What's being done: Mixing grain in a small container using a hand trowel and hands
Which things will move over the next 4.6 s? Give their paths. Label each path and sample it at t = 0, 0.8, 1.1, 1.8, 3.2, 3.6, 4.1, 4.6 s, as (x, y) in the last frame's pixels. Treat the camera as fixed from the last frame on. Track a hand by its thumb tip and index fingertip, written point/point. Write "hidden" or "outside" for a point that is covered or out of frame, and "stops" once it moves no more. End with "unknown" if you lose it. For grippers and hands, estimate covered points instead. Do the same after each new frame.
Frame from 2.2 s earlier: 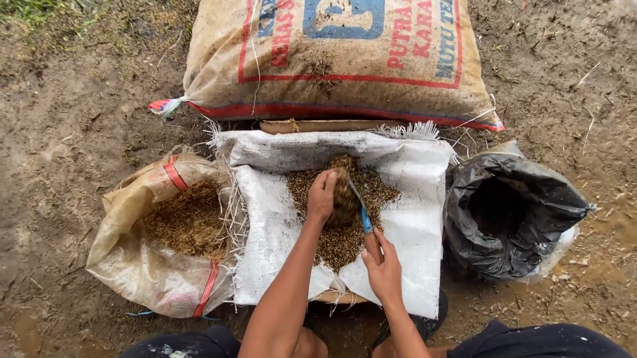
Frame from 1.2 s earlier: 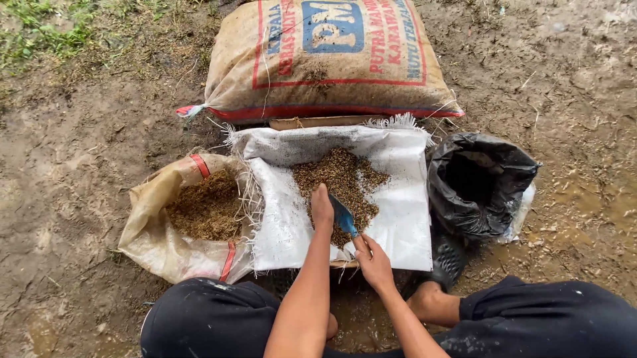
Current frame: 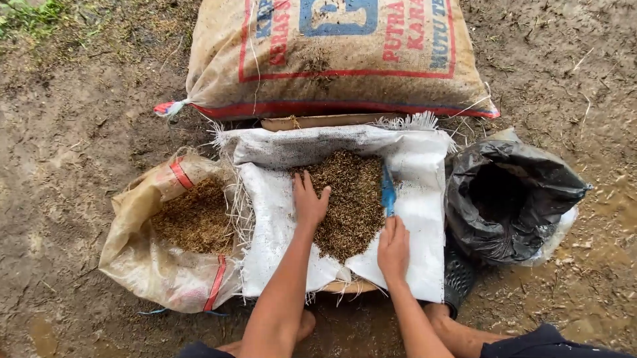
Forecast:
blue hand trowel with wooden handle: (388, 202) (376, 211) (374, 199) (368, 214) (370, 229) (359, 210) (391, 219) (381, 208)
pile of brown grain mixture: (345, 202) (346, 207) (336, 202) (332, 204) (340, 201) stops
left hand: (328, 188)/(306, 172) (326, 183)/(329, 185) (368, 248)/(365, 251) (363, 247)/(357, 255) (333, 201)/(323, 206) (318, 187)/(307, 201) (329, 214)/(313, 199) (378, 248)/(378, 246)
right hand: (386, 231)/(396, 219) (380, 244)/(388, 228) (377, 237)/(386, 218) (366, 245)/(378, 226) (363, 249)/(370, 239) (352, 249)/(363, 228) (387, 248)/(399, 237) (378, 241)/(391, 226)

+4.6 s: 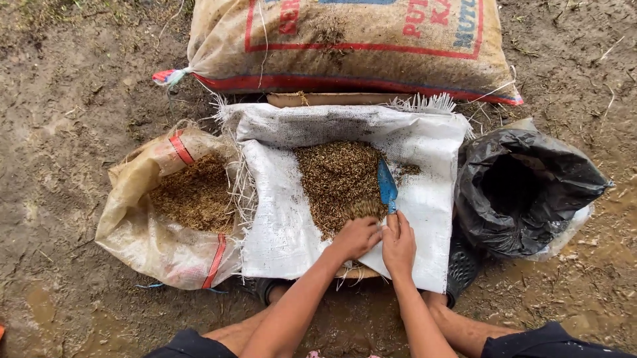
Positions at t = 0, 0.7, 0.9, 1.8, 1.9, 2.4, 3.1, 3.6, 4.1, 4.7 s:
blue hand trowel with wooden handle: (389, 194) (410, 199) (415, 199) (384, 190) (381, 194) (383, 189) (358, 212) (354, 214) (357, 203) (392, 178)
left hand: (383, 234)/(382, 233) (391, 192)/(397, 189) (390, 181)/(390, 172) (374, 224)/(372, 235) (371, 238)/(362, 249) (329, 187)/(313, 164) (345, 178)/(314, 171) (318, 176)/(314, 178) (308, 168)/(309, 165) (306, 143)/(299, 135)
right hand: (385, 227)/(398, 213) (395, 230)/(413, 216) (400, 232)/(419, 217) (379, 223)/(392, 206) (377, 223)/(389, 206) (378, 223)/(390, 209) (354, 232)/(361, 217) (352, 235)/(360, 218) (356, 230)/(366, 211) (382, 210)/(398, 196)

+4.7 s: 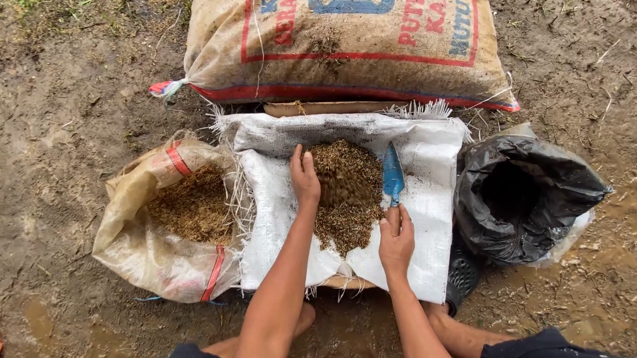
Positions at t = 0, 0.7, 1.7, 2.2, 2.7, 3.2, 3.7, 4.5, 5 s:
blue hand trowel with wooden handle: (394, 187) (360, 225) (370, 221) (363, 209) (394, 209) (366, 219) (365, 221) (383, 196) (377, 192)
left hand: (307, 152)/(300, 144) (336, 184)/(322, 182) (319, 190)/(319, 184) (312, 180)/(314, 168) (343, 202)/(316, 188) (348, 197)/(323, 190) (312, 187)/(313, 186) (310, 176)/(311, 170) (336, 161)/(309, 151)
right hand: (384, 220)/(401, 206) (358, 244)/(365, 228) (369, 254)/(380, 231) (367, 248)/(379, 224) (388, 246)/(401, 229) (362, 251)/(371, 235) (364, 248)/(370, 229) (381, 236)/(394, 218) (372, 222)/(384, 208)

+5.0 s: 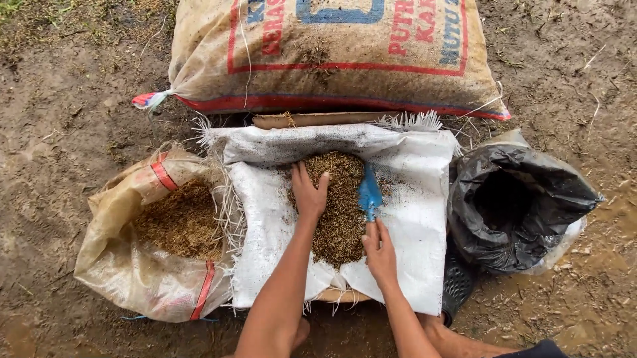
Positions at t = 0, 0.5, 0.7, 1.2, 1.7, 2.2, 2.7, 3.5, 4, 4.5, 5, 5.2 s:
blue hand trowel with wooden handle: (370, 203) (372, 214) (378, 214) (377, 227) (389, 221) (398, 217) (386, 217) (360, 233) (358, 235) (357, 223) (385, 200) (373, 206)
left hand: (328, 172)/(300, 161) (311, 169)/(317, 164) (305, 180)/(325, 184) (357, 256)/(354, 259) (362, 262)/(351, 272) (377, 256)/(363, 270) (332, 208)/(300, 183) (321, 193)/(312, 204) (313, 199)/(315, 193) (314, 190)/(315, 183) (297, 169)/(270, 160) (315, 170)/(296, 162)
right hand: (365, 235)/(378, 219) (368, 246)/(380, 222) (378, 255)/(389, 233) (377, 264)/(387, 242) (386, 259)/(397, 241) (389, 254)/(404, 240) (373, 255)/(389, 236) (359, 257)/(367, 238) (358, 262)/(365, 238) (355, 259)/(365, 234) (380, 237)/(392, 220) (368, 241)/(381, 222)

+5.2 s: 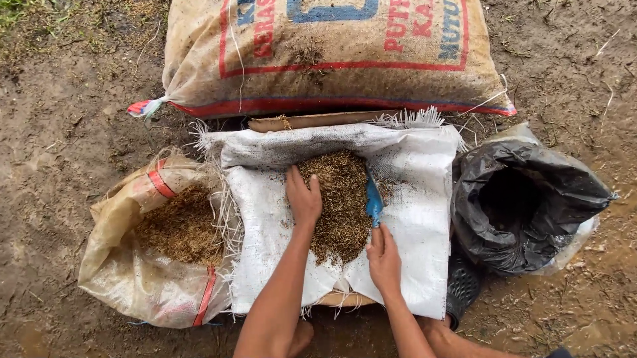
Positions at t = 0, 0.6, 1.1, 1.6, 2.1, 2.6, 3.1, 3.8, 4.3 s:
blue hand trowel with wooden handle: (374, 208) (367, 223) (372, 221) (360, 233) (360, 233) (364, 215) (381, 203) (377, 215) (366, 224)
left hand: (314, 172)/(295, 164) (301, 183)/(320, 183) (335, 208)/(305, 197) (330, 197)/(313, 205) (306, 198)/(306, 190) (308, 192)/(307, 184) (317, 169)/(300, 163) (319, 176)/(328, 189) (339, 191)/(320, 179)
right hand: (370, 244)/(382, 223) (371, 259)/(379, 235) (370, 262)/(380, 239) (358, 258)/(367, 237) (359, 263)/(368, 237) (358, 260)/(371, 234) (379, 238)/(393, 220) (381, 254)/(390, 228) (363, 256)/(371, 235)

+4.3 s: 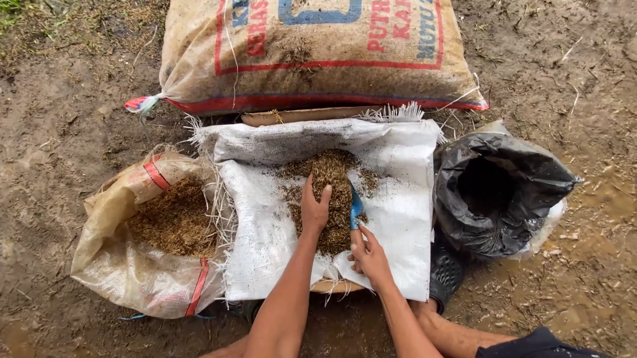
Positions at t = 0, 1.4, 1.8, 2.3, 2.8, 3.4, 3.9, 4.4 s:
blue hand trowel with wooden handle: (355, 216) (356, 221) (356, 216) (372, 225) (377, 213) (372, 201) (354, 212) (349, 221)
left hand: (329, 183)/(311, 173) (298, 195)/(299, 189) (283, 188)/(291, 179) (337, 227)/(319, 240) (320, 217)/(307, 235) (307, 195)/(286, 187) (328, 191)/(305, 185) (307, 184)/(307, 180)
right hand: (353, 246)/(360, 226) (357, 265)/(366, 240) (356, 260)/(367, 236) (372, 265)/(383, 241) (372, 256)/(384, 235) (369, 234)/(380, 213) (345, 240)/(356, 222) (343, 239)/(353, 223)

